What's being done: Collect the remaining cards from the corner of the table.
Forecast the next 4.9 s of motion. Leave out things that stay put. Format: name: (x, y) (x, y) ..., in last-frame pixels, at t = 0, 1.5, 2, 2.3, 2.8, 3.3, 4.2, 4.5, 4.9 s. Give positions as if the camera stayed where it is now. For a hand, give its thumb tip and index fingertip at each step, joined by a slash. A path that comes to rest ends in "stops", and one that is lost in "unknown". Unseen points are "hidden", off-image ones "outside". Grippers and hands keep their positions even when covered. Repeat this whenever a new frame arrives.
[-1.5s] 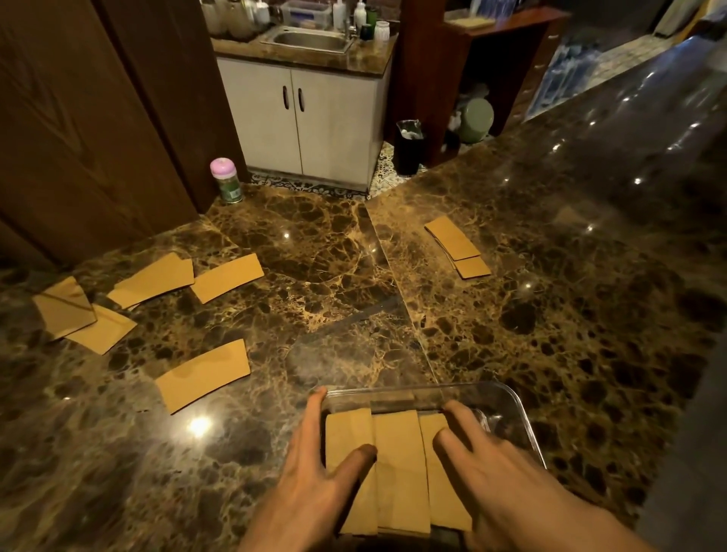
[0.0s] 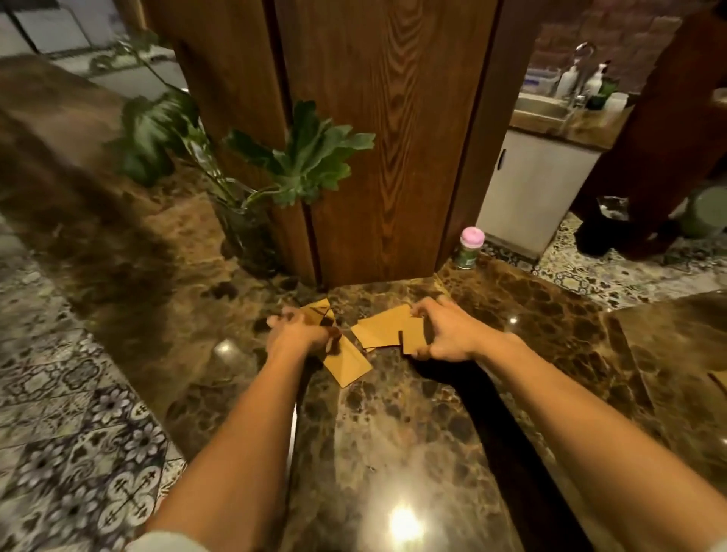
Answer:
thick stack of brown cardboard cards: (390, 327) (483, 353) outside outside outside outside outside outside outside
left hand: (340, 324)/(292, 313) (524, 328)/(500, 299) outside unknown
right hand: (411, 360)/(414, 318) (489, 369)/(476, 359) outside unknown

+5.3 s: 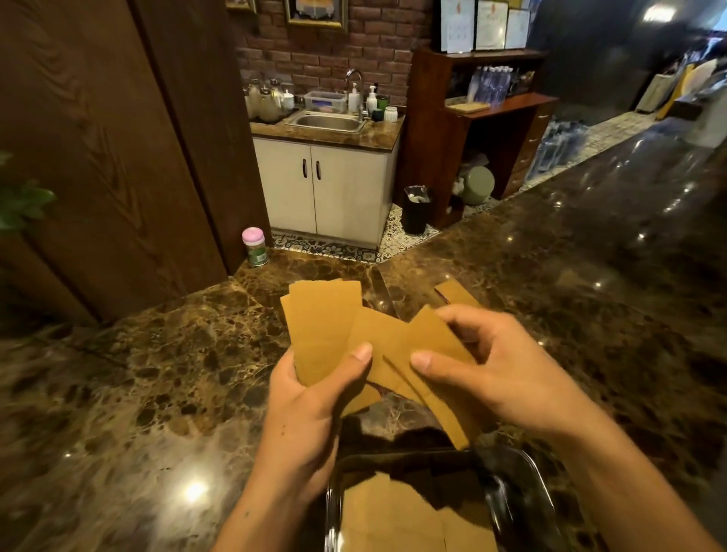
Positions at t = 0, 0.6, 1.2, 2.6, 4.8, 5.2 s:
thick stack of brown cardboard cards: (373, 347) (389, 351) (376, 339) (370, 335) hidden (389, 536)
left hand: (368, 355)/(356, 328) (397, 378)/(380, 343) (357, 351)/(354, 326) (340, 344)/(350, 325) unknown
right hand: (414, 358)/(406, 336) (424, 327)/(412, 304) (424, 317)/(418, 292) (410, 320)/(396, 301) unknown

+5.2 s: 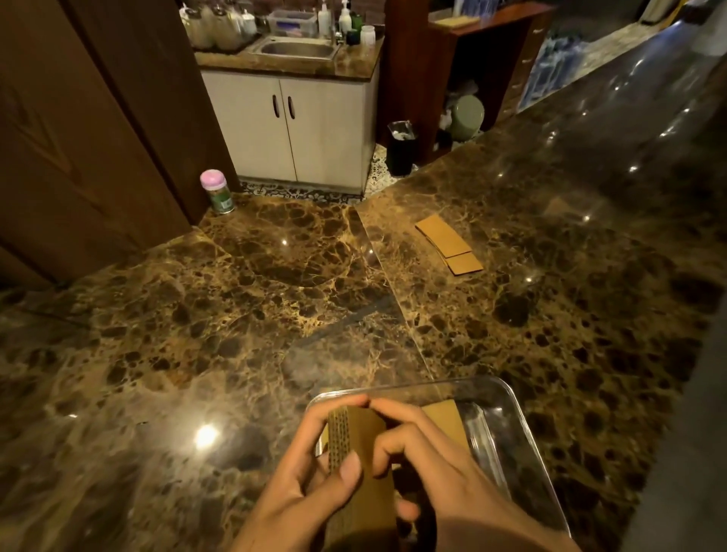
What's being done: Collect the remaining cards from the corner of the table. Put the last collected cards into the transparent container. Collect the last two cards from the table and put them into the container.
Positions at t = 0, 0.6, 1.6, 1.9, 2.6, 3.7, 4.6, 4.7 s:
thick stack of brown cardboard cards: (359, 472) (479, 454) (435, 452) (400, 463) (393, 448) hidden hidden hidden
thin stack of brown cardboard cards: (449, 244) (449, 244) (449, 244) (449, 244) (449, 244) (443, 232) (393, 211) (399, 216)
left hand: (379, 480)/(365, 402) (405, 540)/(399, 452) (423, 543)/(380, 478) (425, 532)/(375, 476) (404, 493)/(408, 461) (403, 289)/(398, 294) (405, 193)/(392, 156) (413, 201)/(405, 175)
right hand: (375, 488)/(365, 471) outside/(452, 436) (442, 518)/(410, 412) (408, 514)/(384, 420) (437, 498)/(413, 429) (434, 249)/(461, 239) (375, 274)/(392, 211) (381, 276)/(399, 215)

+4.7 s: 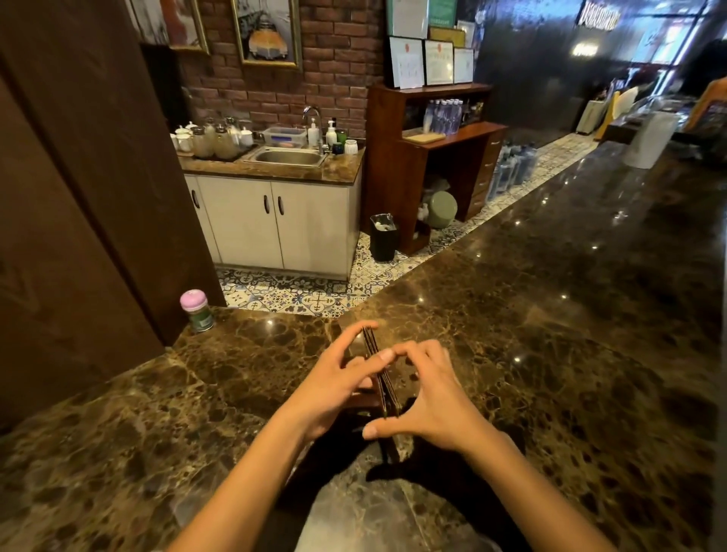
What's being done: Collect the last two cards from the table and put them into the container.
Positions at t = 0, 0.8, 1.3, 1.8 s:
thin stack of brown cardboard cards: (381, 373) (380, 460) outside outside
left hand: (395, 350)/(385, 318) (383, 406)/(393, 379) outside/(373, 504) outside
right hand: (363, 433)/(381, 356) (384, 529)/(374, 421) outside/(429, 524) outside

